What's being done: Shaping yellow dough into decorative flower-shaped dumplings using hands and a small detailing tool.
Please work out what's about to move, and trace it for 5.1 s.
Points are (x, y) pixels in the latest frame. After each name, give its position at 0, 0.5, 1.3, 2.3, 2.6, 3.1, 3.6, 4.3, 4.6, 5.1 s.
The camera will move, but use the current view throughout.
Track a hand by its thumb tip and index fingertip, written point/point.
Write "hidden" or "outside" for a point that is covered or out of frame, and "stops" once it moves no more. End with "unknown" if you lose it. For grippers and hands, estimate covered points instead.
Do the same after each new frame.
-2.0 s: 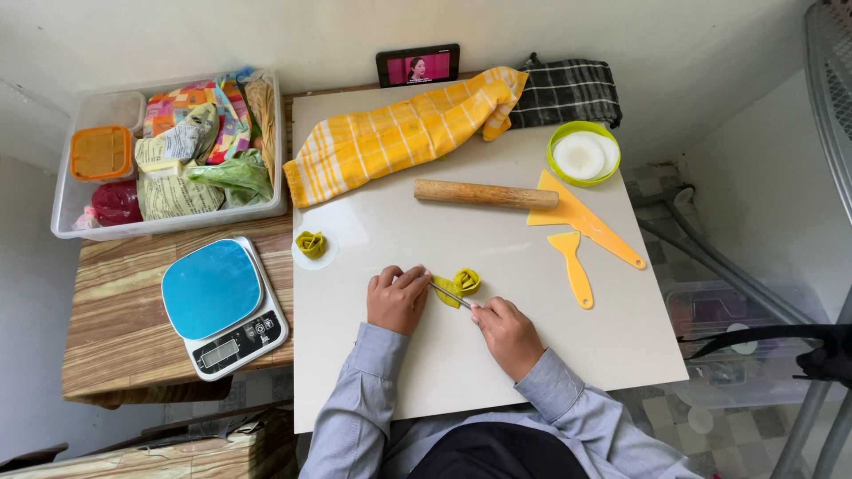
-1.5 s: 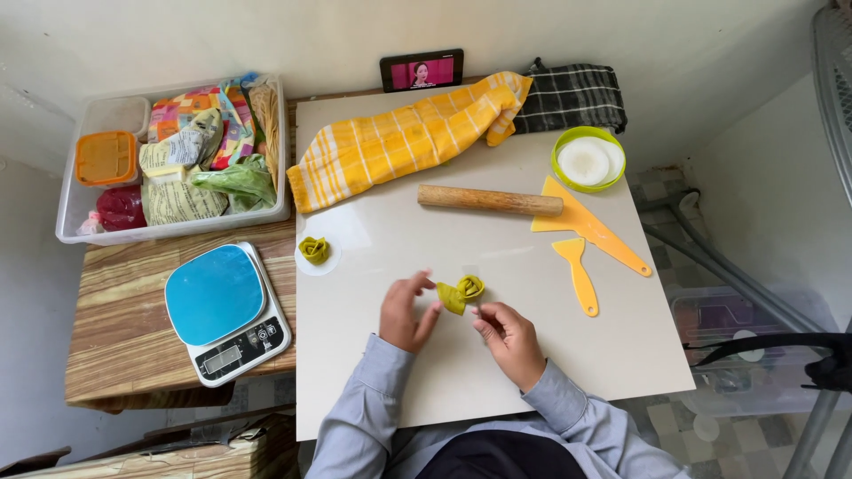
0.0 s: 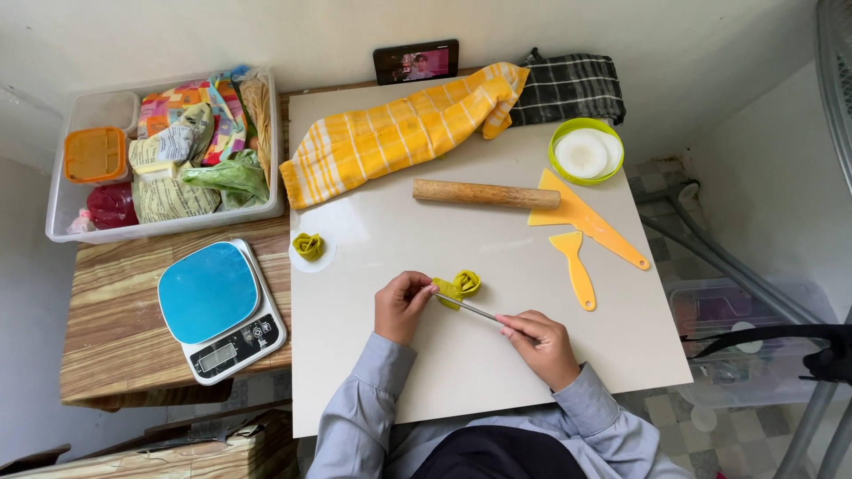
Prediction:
thin metal rod: (482, 313) (471, 308) (464, 314) (462, 315) (459, 319) (460, 317) (465, 318) (455, 330) (454, 320) (455, 316)
left hand: (435, 286)/(430, 283) (440, 277)/(441, 275) (423, 300)/(434, 282) (432, 317)/(441, 272) (424, 322)/(435, 277) (430, 317)/(440, 275) (441, 307)/(448, 268) (433, 286)/(438, 271) (431, 284)/(434, 268) (439, 275)/(435, 256)
right hand: (506, 327)/(498, 317) (496, 331)/(490, 326) (491, 338)/(485, 331) (478, 339)/(469, 330) (471, 345)/(463, 332) (471, 341)/(463, 329) (477, 336)/(470, 317) (452, 340)/(457, 334) (460, 331)/(461, 334) (461, 325)/(459, 328)

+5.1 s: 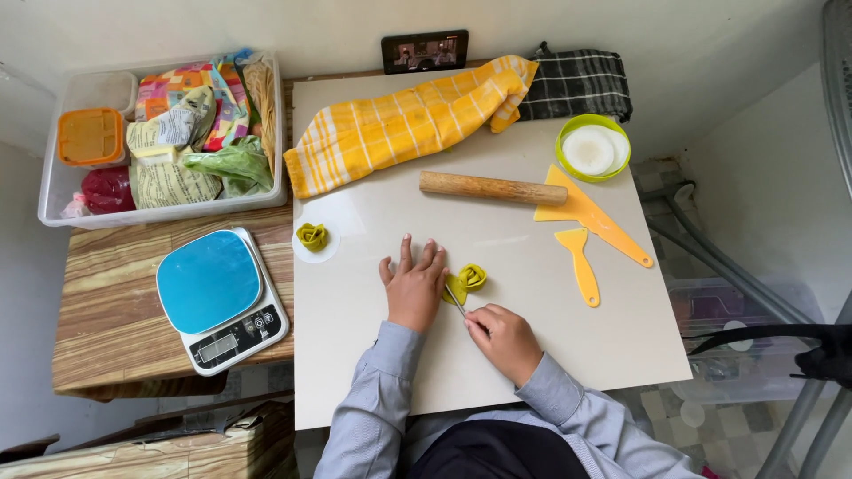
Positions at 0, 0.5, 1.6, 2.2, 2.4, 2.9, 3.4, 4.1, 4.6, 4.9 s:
left hand: (447, 269)/(443, 250) (449, 267)/(445, 248) (445, 275)/(442, 271) (440, 276)/(442, 268) (430, 278)/(435, 273) (434, 277)/(441, 267) (447, 276)/(440, 252) (440, 278)/(437, 259) stops
right hand: (469, 320)/(467, 322) (470, 317)/(465, 302) (460, 331)/(457, 320) (461, 323)/(458, 312) (454, 325)/(452, 318) (464, 319)/(459, 307) (464, 317)/(468, 318) (458, 322)/(459, 314) (463, 320)/(480, 326) (458, 324)/(477, 331)

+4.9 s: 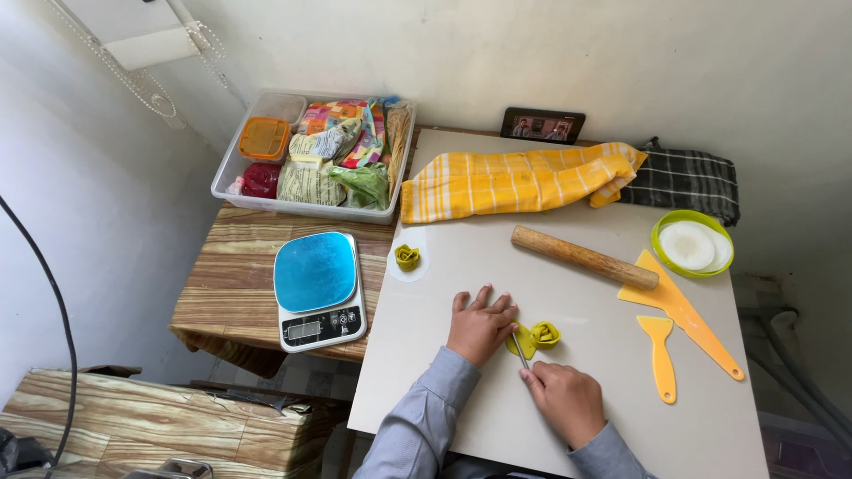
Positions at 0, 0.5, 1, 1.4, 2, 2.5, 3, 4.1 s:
thin metal rod: (522, 357) (522, 356) (534, 349) (528, 347) (533, 345) (542, 346) (529, 346) (518, 347)
left hand: (515, 325)/(514, 309) (516, 325)/(515, 308) (522, 321)/(522, 306) (514, 317)/(520, 306) (521, 313)/(525, 301) (541, 307)/(534, 290) (519, 312)/(519, 298) (511, 314)/(517, 307)
right hand: (524, 373)/(542, 386) (523, 373)/(536, 384) (548, 363)/(566, 384) (534, 358)/(545, 379) (543, 355)/(554, 374) (549, 354)/(562, 375) (527, 361)/(539, 378) (513, 354)/(526, 372)

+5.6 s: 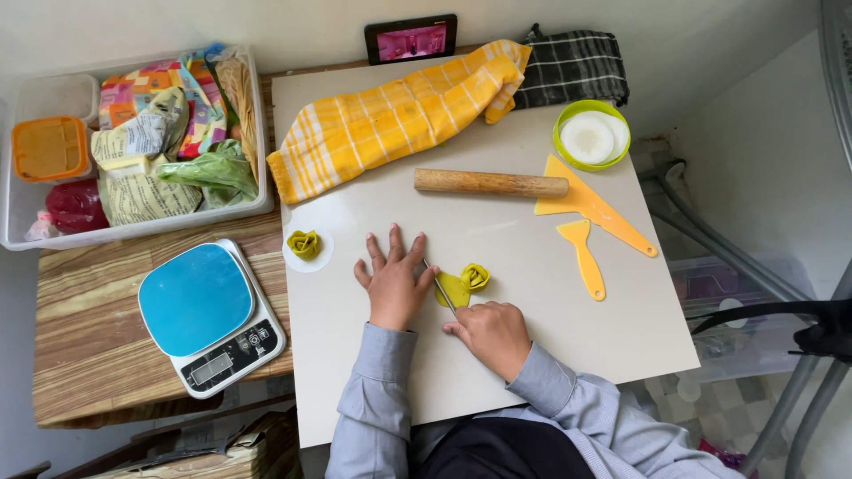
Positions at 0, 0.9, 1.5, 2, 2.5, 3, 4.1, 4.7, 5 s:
thin metal rod: (450, 305) (455, 299) (464, 293) (465, 307) (467, 300) (525, 256) stops
small yellow scraper: (584, 257) (584, 257) (584, 257) (584, 257) (584, 257) (584, 257) (590, 268) (514, 338) (491, 349)
left hand: (436, 268)/(421, 237) (435, 265)/(400, 230) (439, 251)/(401, 225) (433, 268)/(402, 238) (424, 256)/(395, 227) (464, 285)/(429, 236) (478, 331)/(461, 284) (437, 310)/(438, 284) (431, 304)/(433, 283)
right hand: (444, 323)/(467, 327) (461, 306)/(480, 327) (477, 299)/(497, 304) (468, 318)/(487, 317) (482, 309)/(494, 307) (539, 270)/(548, 274) (600, 284)/(608, 280) (528, 347)/(526, 342) (516, 359)/(498, 357)

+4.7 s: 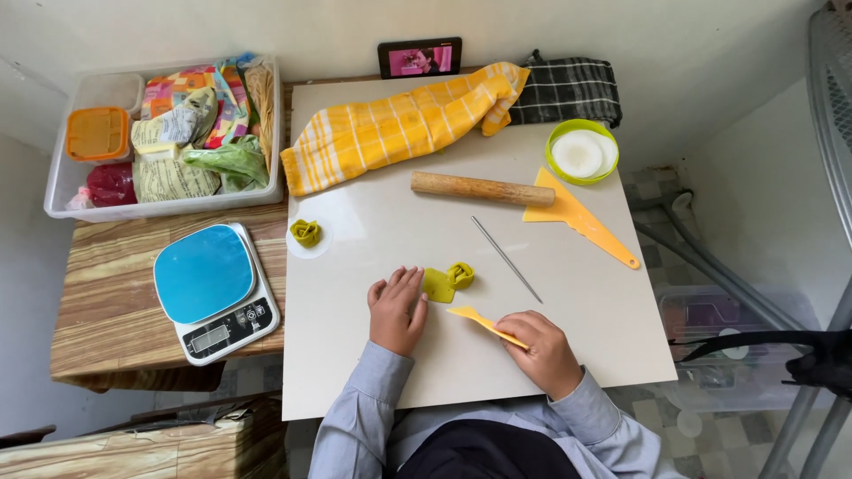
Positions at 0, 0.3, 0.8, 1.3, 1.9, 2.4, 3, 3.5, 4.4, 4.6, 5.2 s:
small yellow scraper: (487, 325) (466, 334) (456, 334) (440, 320) (440, 322) (497, 301) (490, 296) (490, 296) (466, 213) (424, 222) (408, 246)
left hand: (420, 296)/(422, 271) (414, 289)/(417, 270) (411, 287)/(417, 269) (408, 297)/(417, 265) (421, 298)/(435, 273) (443, 295)/(438, 292) (437, 284)/(434, 286) (435, 284)/(428, 271) (432, 285)/(410, 264) (432, 286)/(414, 267) (434, 287)/(418, 270)
right hand: (500, 334)/(496, 327) (489, 345)/(470, 339) (454, 354)/(452, 342) (439, 329)/(435, 330) (434, 339)/(434, 332) (506, 302)/(503, 298) (499, 292)/(496, 290) (500, 293)/(495, 291) (462, 208)/(467, 185) (413, 215)/(408, 201) (395, 244)/(398, 239)

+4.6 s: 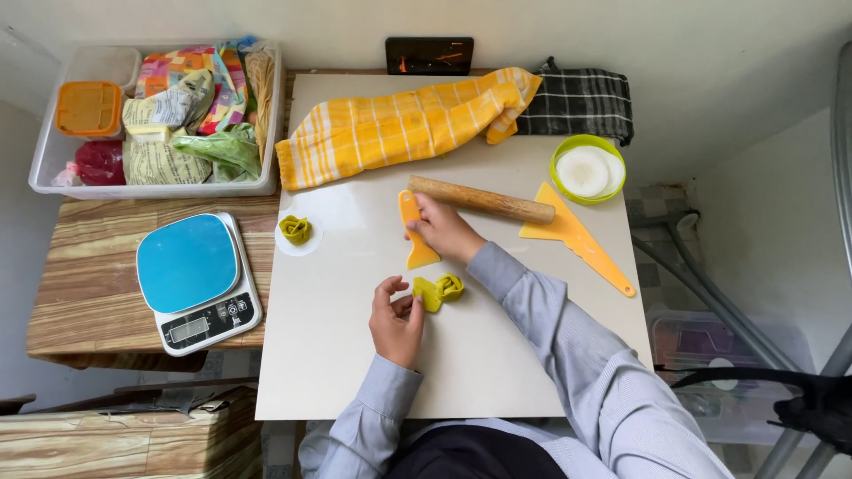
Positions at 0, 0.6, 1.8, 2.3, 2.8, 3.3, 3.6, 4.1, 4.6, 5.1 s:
small yellow scraper: (415, 232) (397, 255) (442, 226) (451, 215) stops
left hand: (417, 300)/(400, 279) (419, 300)/(404, 281) (425, 302)/(416, 281) (424, 301)/(418, 279) (427, 300)/(417, 280) (427, 301)/(411, 277) (430, 301)/(415, 278) (431, 303)/(420, 280) (434, 302)/(424, 281) (440, 310)/(431, 286)
right hand: (404, 224)/(401, 209) (382, 252)/(387, 247) (438, 214)/(443, 188) (421, 267)/(410, 287) (422, 280)/(425, 282) (425, 277)/(429, 278) (427, 275)/(432, 274) (428, 274)/(433, 273) (429, 273)/(434, 273) (433, 273)/(442, 273)

